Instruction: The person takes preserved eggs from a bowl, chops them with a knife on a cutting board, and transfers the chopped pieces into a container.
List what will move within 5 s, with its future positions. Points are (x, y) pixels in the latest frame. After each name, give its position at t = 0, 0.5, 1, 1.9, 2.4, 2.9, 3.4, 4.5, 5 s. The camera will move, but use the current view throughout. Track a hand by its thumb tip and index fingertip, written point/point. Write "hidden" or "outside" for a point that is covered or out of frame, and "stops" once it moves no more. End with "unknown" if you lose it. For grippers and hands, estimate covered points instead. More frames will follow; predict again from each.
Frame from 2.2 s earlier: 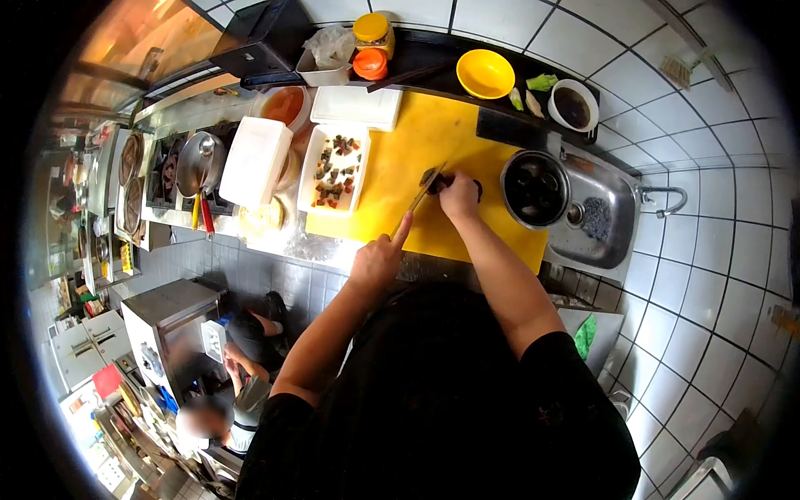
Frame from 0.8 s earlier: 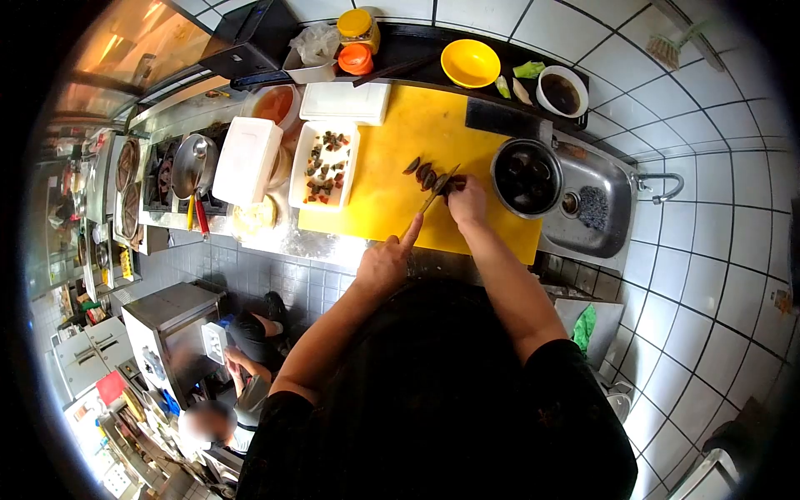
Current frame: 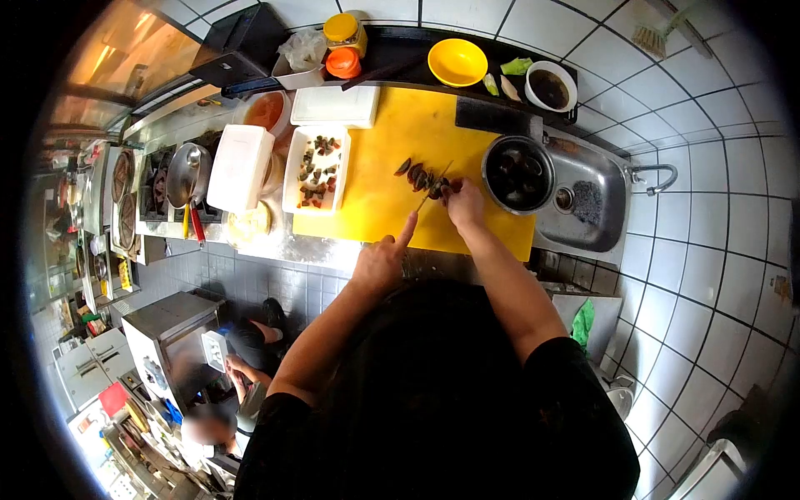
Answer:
cleaver knife: (431, 189) (435, 192) (434, 193) (418, 214) (390, 180) (369, 197) (364, 196) (412, 174) (416, 171)
dark preserved egg: (432, 182) (431, 183) (433, 185) (418, 179) (427, 182) (418, 179) (411, 182) (418, 182) (419, 182)
left hand: (396, 254)/(409, 212) (400, 254)/(415, 213) (400, 256)/(411, 216) (392, 260)/(415, 222) (363, 248)/(373, 206) (356, 269)/(353, 227) (346, 266)/(346, 227) (379, 237)/(394, 198) (379, 237)/(396, 197)
right hand: (448, 188)/(452, 186) (448, 187)/(454, 184) (454, 194)/(457, 189) (447, 185)/(443, 181) (436, 195)/(450, 180) (408, 180)/(436, 164) (408, 194)/(403, 181) (423, 195)/(420, 184) (422, 193)/(418, 183)

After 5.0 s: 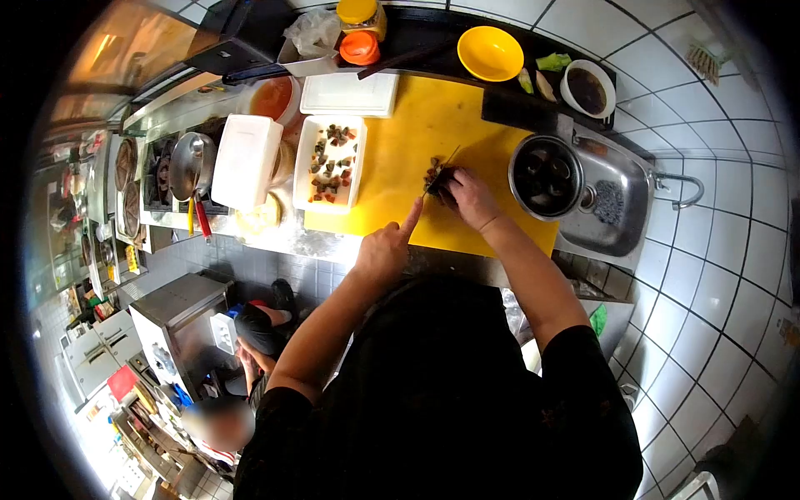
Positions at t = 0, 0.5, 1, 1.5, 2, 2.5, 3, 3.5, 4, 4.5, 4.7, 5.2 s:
cleaver knife: (440, 171) (445, 169) (446, 168) (453, 172) (453, 169) (454, 166) (458, 170) (467, 172) (465, 175) (452, 195) (446, 199) (419, 193)
left hand: (397, 240)/(417, 199) (398, 239)/(420, 197) (405, 232)/(424, 190) (407, 235)/(430, 196) (403, 234)/(428, 193) (407, 230)/(430, 190) (410, 232)/(434, 192) (417, 239)/(439, 197) (420, 237)/(440, 198) (414, 245)/(424, 215) (411, 248)/(425, 220) (385, 247)/(398, 217)
right hand: (444, 193)/(441, 182) (453, 199)/(456, 181) (451, 201)/(460, 183) (457, 204)/(460, 185) (446, 198)/(461, 182) (456, 206)/(460, 193) (459, 209)/(457, 191) (462, 211)/(461, 201) (467, 213)/(460, 197) (472, 217)/(472, 207) (463, 210)/(459, 204) (492, 180)/(481, 165)

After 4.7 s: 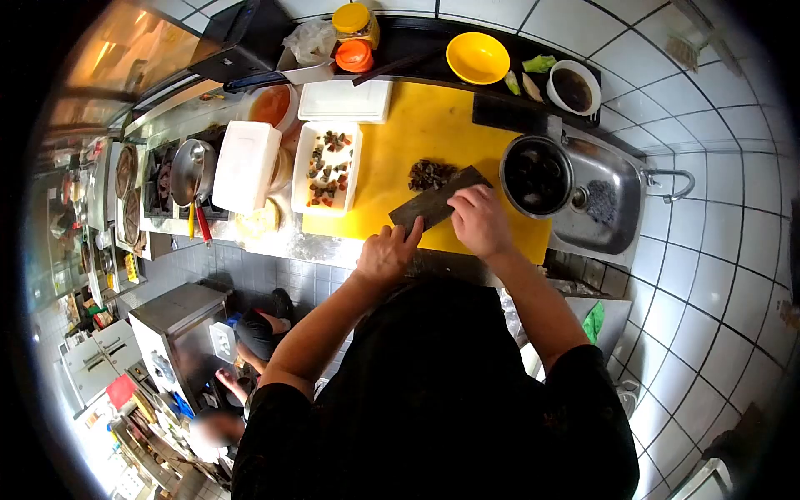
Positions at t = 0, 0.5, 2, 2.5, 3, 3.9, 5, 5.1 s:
cleaver knife: (439, 199) (413, 194) (437, 181) (295, 176) (295, 172) (432, 196) stops
dark preserved egg: (430, 175) (430, 175) (425, 169) (260, 176) (314, 164) hidden hidden hidden
left hand: (406, 248)/(419, 219) (381, 247)/(393, 218) (427, 230)/(417, 196) (314, 232)/(283, 202) (305, 227)/(283, 196) (409, 246)/(407, 209) stops
right hand: (455, 208)/(452, 202) (482, 177)/(471, 164) (426, 176)/(439, 152) (288, 170)/(287, 147) (315, 162)/(316, 147) (517, 170)/(528, 156) (448, 184)/(453, 173) (449, 184)/(454, 173)

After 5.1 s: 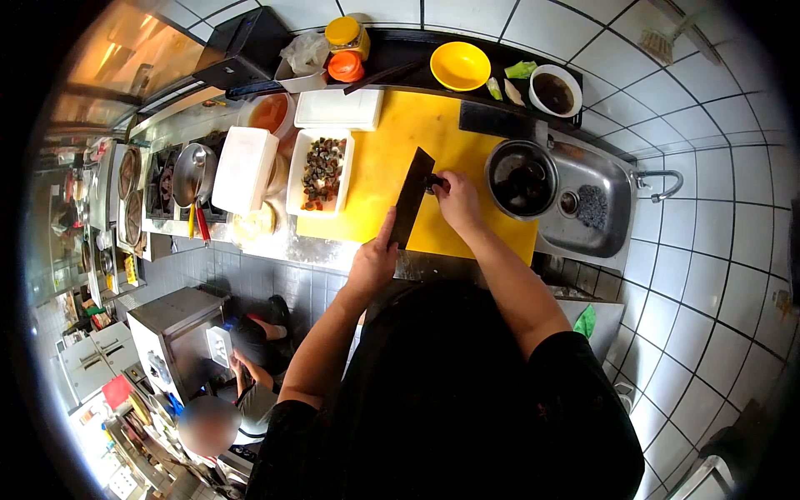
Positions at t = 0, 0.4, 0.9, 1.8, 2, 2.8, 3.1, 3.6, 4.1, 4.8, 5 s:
cleaver knife: (412, 196) (418, 197) (426, 193) (429, 195) (427, 196) (413, 225) (407, 228) (397, 225) (398, 198) (405, 200) (407, 200)
dark preserved egg: (435, 182) (441, 186) (446, 188) (452, 188) (450, 188) (424, 203) (418, 202) (408, 198) stops
left hand: (394, 248)/(390, 208) (398, 246)/(395, 208) (401, 249)/(403, 206) (401, 258)/(410, 220) (396, 259)/(406, 221) (388, 271)/(411, 235) (386, 272)/(407, 236) (377, 279)/(384, 245) (371, 264)/(380, 226) (381, 263)/(388, 224) (378, 268)/(387, 230)
right hand: (435, 187)/(440, 177) (437, 191)/(440, 181) (442, 191)/(445, 181) (450, 195)/(456, 176) (451, 195)/(456, 175) (416, 197)/(415, 184) (422, 202)/(418, 196) (435, 157)/(438, 147) (411, 194)/(421, 186) (415, 198)/(423, 191) (416, 200)/(423, 194)

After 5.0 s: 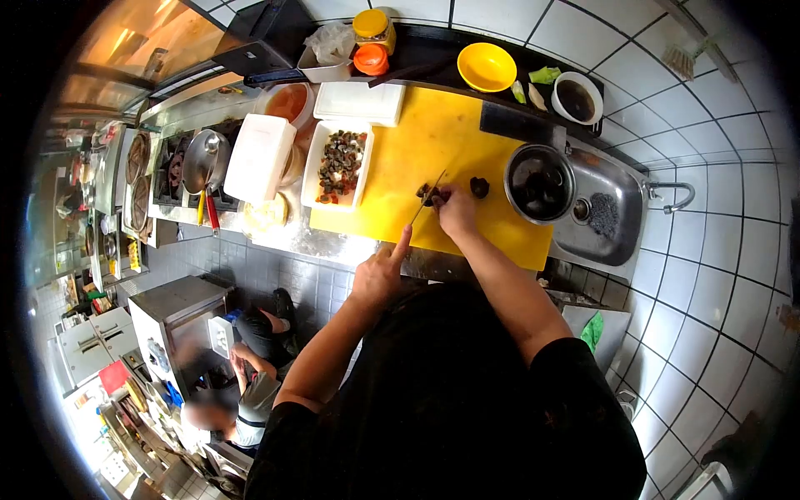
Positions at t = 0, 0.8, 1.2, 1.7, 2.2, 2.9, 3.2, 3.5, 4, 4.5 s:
cleaver knife: (428, 197) (435, 187) (436, 205) (452, 204) (452, 197) (458, 195) (443, 197) (400, 185) (376, 193) (396, 186)
left hand: (393, 265)/(406, 227) (401, 255)/(413, 216) (403, 267)/(414, 231) (414, 271)/(432, 232) (416, 263)/(431, 224) (421, 257)/(434, 219) (414, 263)/(424, 223) (385, 255)/(381, 218) (362, 259)/(355, 225) (373, 254)/(375, 217)
right hand: (434, 199)/(441, 193) (473, 193)/(474, 178) (464, 194)/(468, 185) (453, 203)/(457, 197) (456, 203)/(461, 198) (467, 206)/(469, 199) (465, 206)/(473, 197) (433, 207)/(460, 185) (411, 192)/(418, 175) (431, 206)/(423, 190)

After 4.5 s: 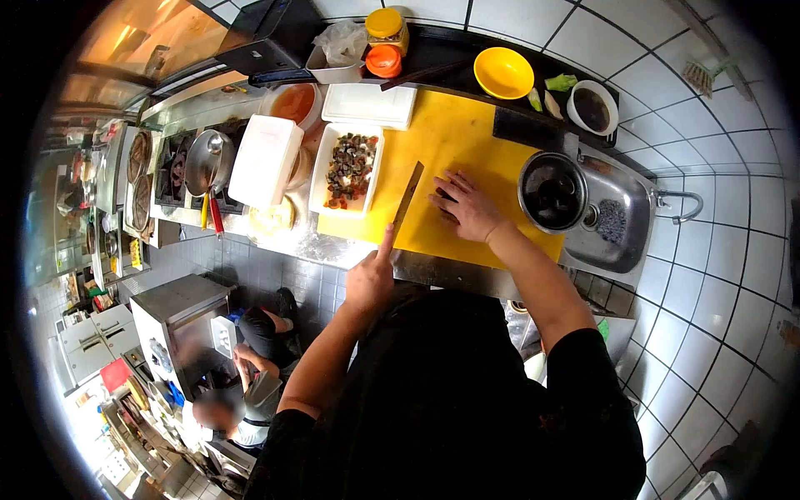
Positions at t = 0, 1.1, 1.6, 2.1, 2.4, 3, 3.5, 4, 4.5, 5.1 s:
cleaver knife: (409, 194) (456, 180) (457, 178) (464, 176) (466, 179) (464, 177) (472, 181) (475, 184) (478, 179) (486, 184)
left hand: (385, 263)/(387, 226) (412, 244)/(433, 206) (416, 244)/(435, 204) (423, 239)/(442, 199) (421, 245)/(442, 204) (424, 244)/(441, 203) (431, 240)/(452, 202) (430, 246)/(453, 206) (432, 244)/(453, 203) (440, 246)/(462, 207)
right hand: (444, 215)/(436, 198) (458, 206)/(452, 196) (464, 211)/(460, 199) (466, 215)/(462, 203) (461, 212)/(457, 196) (469, 215)/(468, 203) (472, 214)/(469, 202) (468, 216)/(465, 201) (477, 221)/(475, 209) (478, 226)/(474, 214)

